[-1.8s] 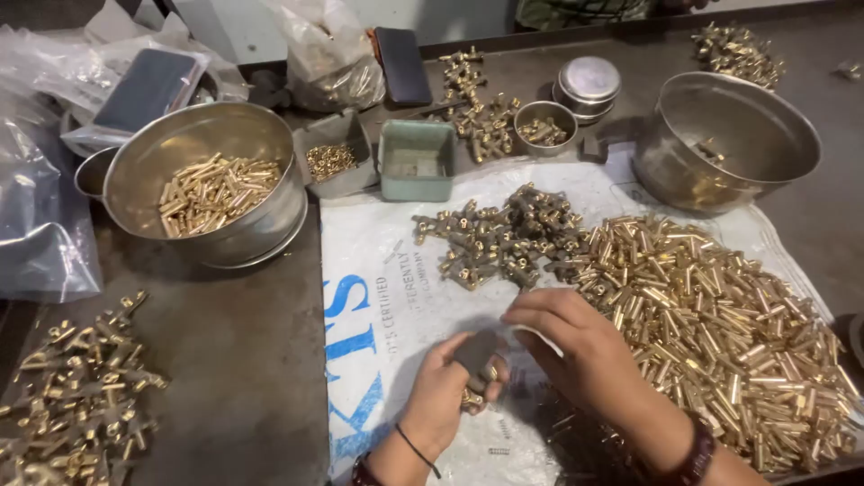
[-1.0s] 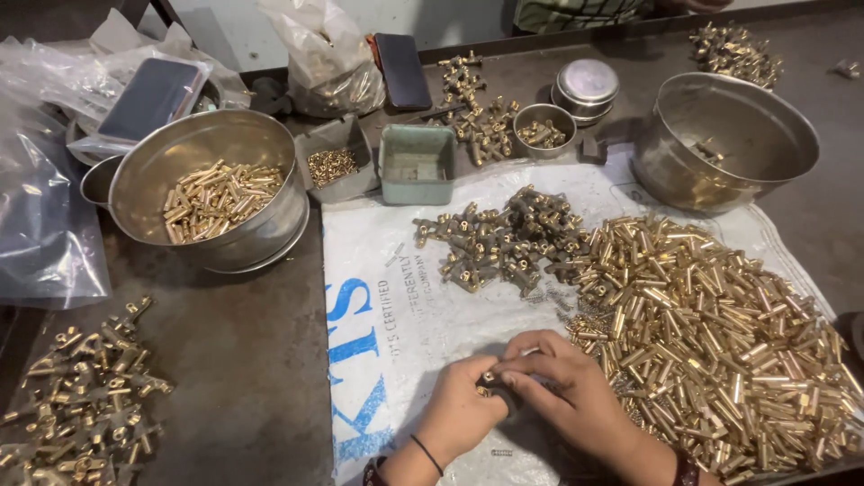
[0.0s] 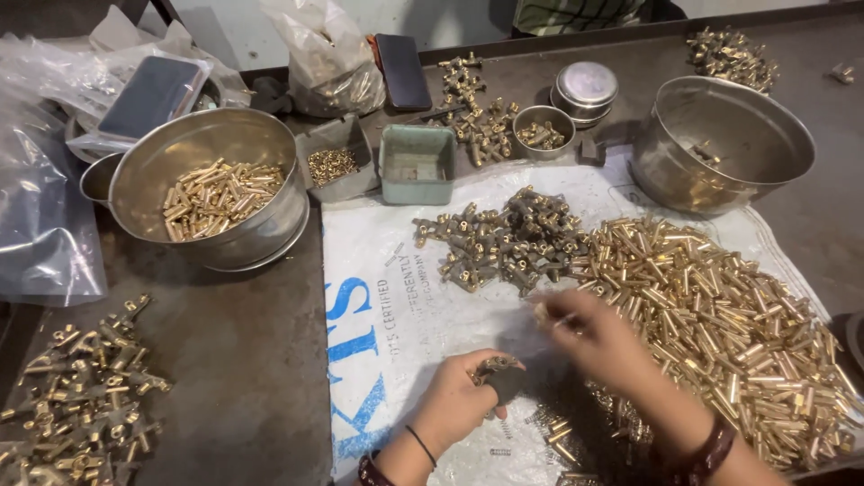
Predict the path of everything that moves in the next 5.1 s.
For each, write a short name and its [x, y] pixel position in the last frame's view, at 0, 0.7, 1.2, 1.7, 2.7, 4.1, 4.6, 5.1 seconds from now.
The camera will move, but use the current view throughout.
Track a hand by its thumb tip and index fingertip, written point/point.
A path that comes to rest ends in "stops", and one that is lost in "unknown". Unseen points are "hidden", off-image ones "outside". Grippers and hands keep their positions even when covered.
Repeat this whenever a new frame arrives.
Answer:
bunch of brass and dark metal fittings: [494, 369] [501, 379] [488, 397] [485, 390] [481, 397] [483, 407] [485, 405] [479, 397]
left hand: [512, 381]/[522, 372] [512, 398]/[520, 391] [500, 364]/[515, 378] [487, 343]/[507, 375] [483, 348]/[497, 364] [493, 347]/[503, 378] [497, 352]/[511, 381] [492, 351]/[510, 349]
right hand: [557, 325]/[547, 294] [530, 356]/[520, 348] [546, 365]/[535, 339] [562, 402]/[546, 381] [507, 380]/[504, 368] [513, 389]/[510, 375] [515, 375]/[523, 368] [552, 307]/[543, 289]

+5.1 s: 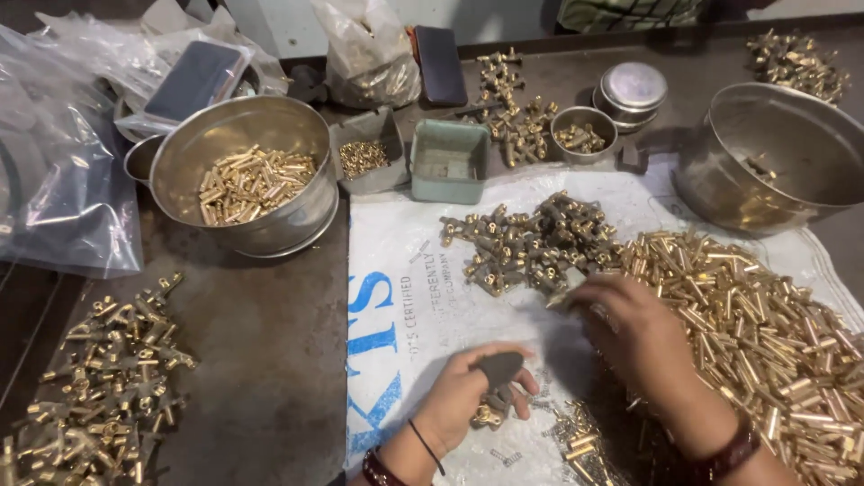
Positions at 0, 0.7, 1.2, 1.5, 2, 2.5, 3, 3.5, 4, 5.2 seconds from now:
bunch of brass and dark metal fittings: [494, 404] [511, 373] [510, 378] [509, 374] [516, 379] [510, 383] [503, 400] [501, 398] [527, 383] [516, 382]
left hand: [510, 358]/[529, 357] [535, 385]/[538, 367] [525, 389]/[526, 370] [528, 387]/[530, 366] [534, 395]/[533, 388] [531, 394]/[536, 388] [518, 355]/[527, 378] [513, 352]/[524, 375] [533, 335]/[546, 356] [522, 327]/[533, 348]
right hand: [577, 318]/[568, 298] [556, 371]/[548, 349] [582, 298]/[583, 290] [597, 296]/[610, 289] [546, 361]/[541, 356] [535, 373]/[535, 366] [620, 340]/[615, 327] [594, 332]/[596, 326] [595, 351]/[597, 337] [542, 363]/[545, 349]

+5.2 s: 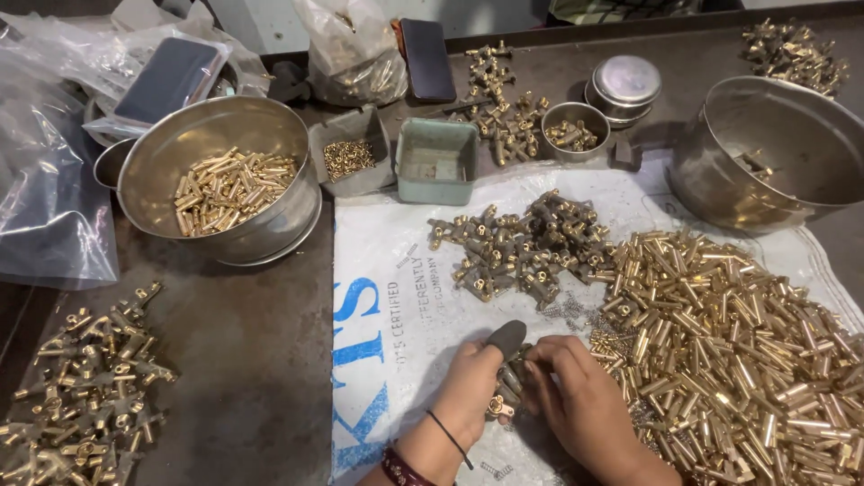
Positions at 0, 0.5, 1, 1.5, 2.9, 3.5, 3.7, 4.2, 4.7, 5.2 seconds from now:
bunch of brass and dark metal fittings: hidden hidden hidden hidden hidden [520, 358] [488, 354] [493, 360] [475, 338] [505, 358]
left hand: [512, 333]/[523, 354] [514, 342]/[525, 355] [515, 340]/[527, 367] [514, 361]/[533, 363] [106, 377]/[72, 377] [527, 391]/[540, 359] [498, 366]/[499, 344] [497, 379]/[509, 350] [484, 363]/[491, 332] [385, 473]/[391, 483]
right hand: [532, 369]/[535, 356] [534, 377]/[537, 366] [533, 377]/[538, 368] [546, 312]/[543, 292] [581, 358]/[576, 336] [586, 287]/[583, 274] [584, 290]/[584, 292] [514, 362]/[515, 345] [528, 358]/[522, 346] [580, 371]/[578, 356]

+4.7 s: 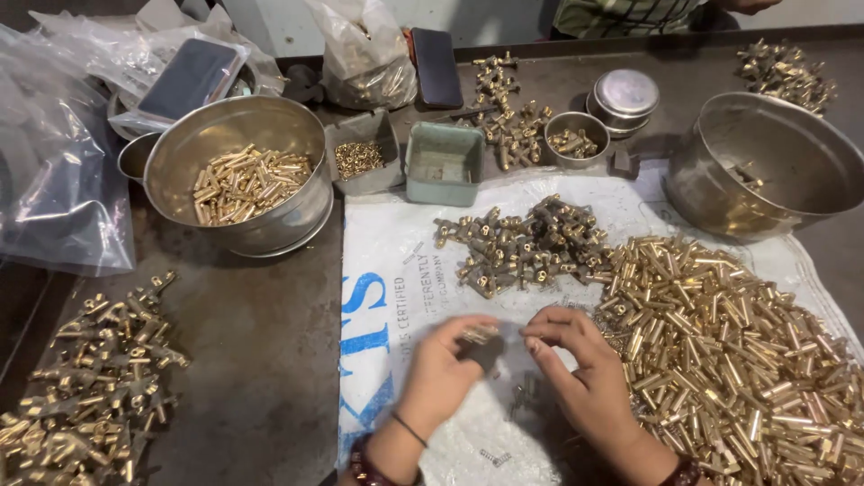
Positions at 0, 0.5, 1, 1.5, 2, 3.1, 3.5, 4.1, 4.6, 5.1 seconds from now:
bunch of brass and dark metal fittings: [479, 336] [508, 356] [534, 374] [526, 369] [527, 379] [504, 368] [503, 376] [504, 383] [499, 381] [516, 363]
left hand: [487, 360]/[495, 330] [386, 467]/[391, 477] [537, 395]/[552, 377] [525, 395]/[544, 374] [529, 404]/[545, 392] [500, 330]/[518, 376] [499, 345]/[512, 360] [516, 346]/[524, 388] [507, 346]/[533, 346] [514, 377]/[534, 355]
right hand: [530, 356]/[525, 344] [580, 371]/[579, 356] [616, 316]/[604, 295] [557, 375]/[552, 355] [561, 359]/[551, 352] [547, 369]/[547, 354] [527, 378]/[527, 360] [569, 339]/[568, 330] [558, 345]/[558, 324] [554, 355]/[547, 340]

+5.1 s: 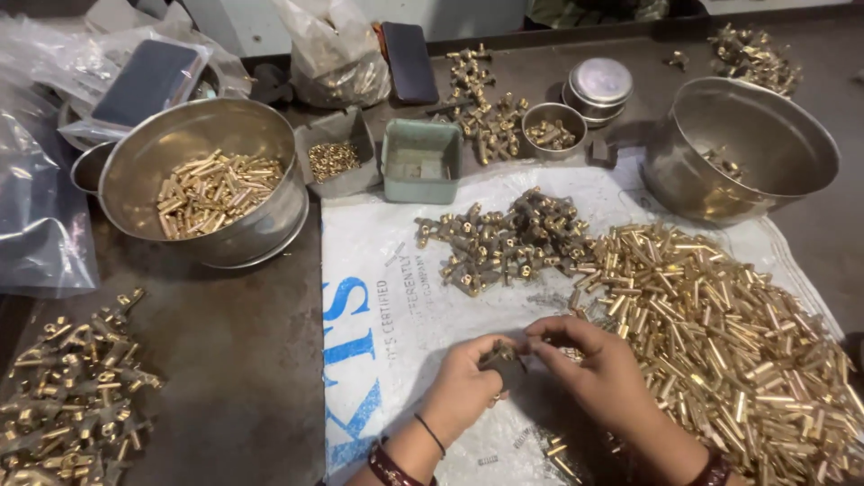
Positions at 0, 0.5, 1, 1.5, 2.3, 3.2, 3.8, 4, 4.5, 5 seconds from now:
bunch of brass and dark metal fittings: [505, 362] [509, 368] [478, 344] [508, 365] [515, 381] [508, 375] [503, 397] [499, 392] [491, 382] [492, 390]
left hand: [504, 376]/[522, 353] [513, 392]/[524, 384] [501, 356]/[502, 329] [509, 386]/[526, 371] [524, 404]/[537, 398] [511, 403]/[528, 396] [514, 371]/[525, 384] [510, 353]/[518, 385] [491, 345]/[509, 373] [492, 353]/[509, 371]
right hand: [541, 352]/[534, 338] [532, 363]/[532, 353] [571, 315]/[556, 286] [554, 345]/[541, 335] [539, 368]/[531, 366] [523, 370]/[530, 364] [580, 394]/[563, 368] [573, 379]/[577, 371] [544, 365]/[547, 352] [515, 385]/[516, 367]

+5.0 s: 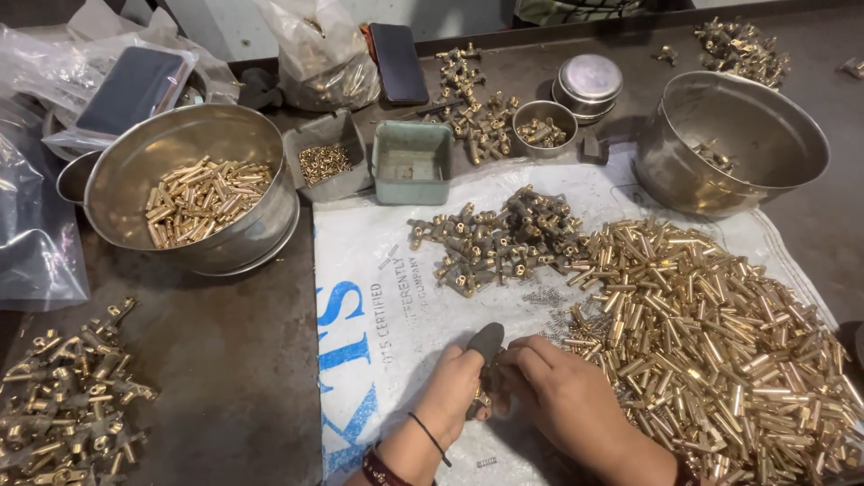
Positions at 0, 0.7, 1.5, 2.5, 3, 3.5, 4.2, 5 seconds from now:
bunch of brass and dark metal fittings: [487, 387] [486, 393] [480, 349] [491, 377] [501, 377] [500, 384] [493, 394] [487, 396]
left hand: [487, 350]/[505, 368] [502, 351]/[512, 373] [487, 364]/[494, 333] [516, 372]/[523, 375] [518, 397]/[525, 387] [514, 404]/[525, 396] [498, 355]/[516, 381] [497, 340]/[508, 372]
right hand: [510, 382]/[510, 364] [581, 258]/[581, 242] [520, 345]/[515, 330] [580, 284]/[571, 271] [530, 354]/[528, 354] [525, 371]/[523, 365] [578, 363]/[578, 349] [523, 388]/[515, 368]

